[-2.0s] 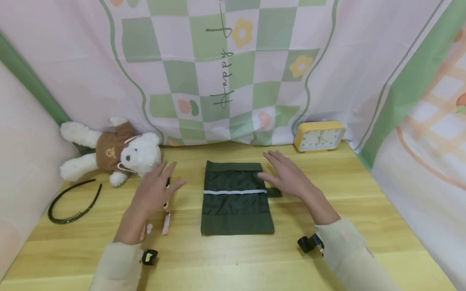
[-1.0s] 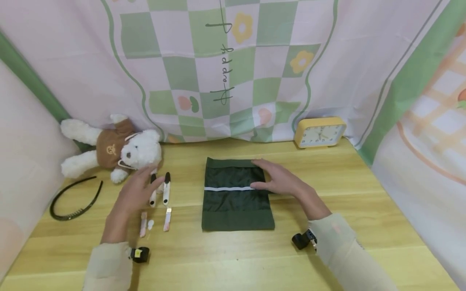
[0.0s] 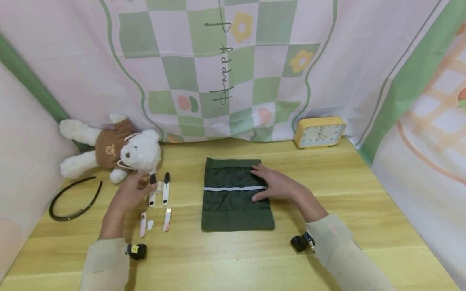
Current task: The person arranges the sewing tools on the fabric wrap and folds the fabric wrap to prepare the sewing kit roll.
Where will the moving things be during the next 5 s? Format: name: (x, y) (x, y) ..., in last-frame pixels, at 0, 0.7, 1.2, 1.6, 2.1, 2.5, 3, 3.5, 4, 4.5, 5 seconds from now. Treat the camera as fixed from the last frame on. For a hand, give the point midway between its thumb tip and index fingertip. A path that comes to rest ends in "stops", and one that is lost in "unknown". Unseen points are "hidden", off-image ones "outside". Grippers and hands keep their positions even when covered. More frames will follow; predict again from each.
white thread snips with black cap: (152, 190) (152, 190) (153, 192) (151, 191) (151, 182) (160, 174) (173, 172) (179, 173) (188, 174) (192, 174) (196, 169)
left hand: (164, 177) (165, 183) (165, 187) (162, 182) (161, 171) (168, 162) (183, 159) (189, 160) (197, 161) (201, 159) (204, 155)

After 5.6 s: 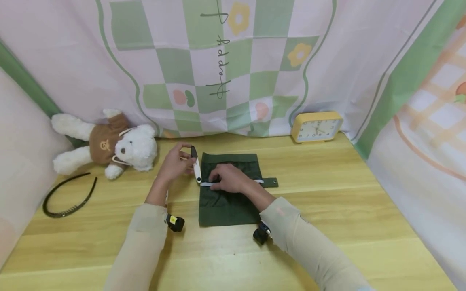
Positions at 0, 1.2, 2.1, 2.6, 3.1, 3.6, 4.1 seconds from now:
white thread snips with black cap: (197, 165) (205, 168) (204, 178) (204, 181) stops
left hand: (204, 152) (214, 154) (213, 164) (213, 167) stops

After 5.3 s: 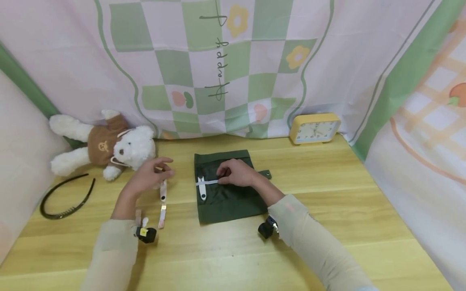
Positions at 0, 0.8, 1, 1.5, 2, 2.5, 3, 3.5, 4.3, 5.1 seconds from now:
small beige thread spool: (156, 182) (156, 182) (156, 182) (156, 182) (156, 181) (163, 174) (183, 168) (197, 166) (206, 168) (210, 171)
left hand: (183, 166) (168, 172) (168, 176) (170, 182) (169, 185) (175, 174) (195, 166) (209, 165) (217, 169) (221, 173)

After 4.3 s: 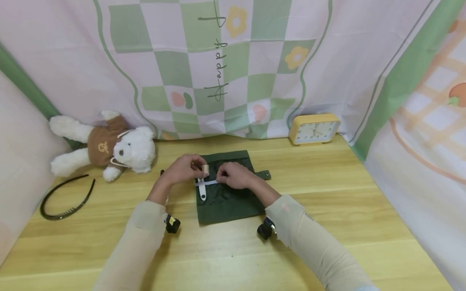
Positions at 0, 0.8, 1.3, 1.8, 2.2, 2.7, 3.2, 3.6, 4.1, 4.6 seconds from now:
small beige thread spool: (205, 169) (210, 172) (212, 173) (211, 173) (212, 173) (213, 176) stops

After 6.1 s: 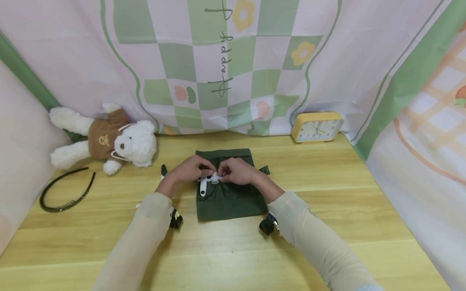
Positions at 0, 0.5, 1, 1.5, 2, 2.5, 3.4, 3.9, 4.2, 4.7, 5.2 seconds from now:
white thread snips with black cap: (164, 172) (164, 172) (164, 172) (164, 172) (164, 172) (164, 181) (167, 181) (166, 177) (169, 169) (180, 161) (190, 157)
left hand: (224, 172) (224, 174) (222, 170) (198, 164) (186, 165) (180, 168) (180, 169) (182, 163) (184, 155) (193, 146) (201, 141)
right hand: (230, 179) (229, 179) (230, 178) (236, 177) stops

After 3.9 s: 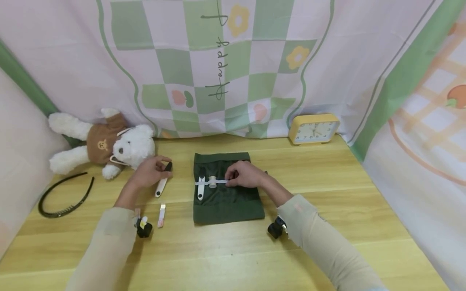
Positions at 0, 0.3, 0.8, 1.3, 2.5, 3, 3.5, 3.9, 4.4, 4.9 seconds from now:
white thread snips with black cap: (164, 179) (166, 172) (178, 164) (187, 160) (209, 151) (216, 152) (219, 157) (222, 161) (222, 168) (222, 178)
left hand: (181, 167) (182, 159) (191, 149) (199, 144) (214, 139) (219, 139) (224, 144) (229, 149) (230, 155) (231, 164)

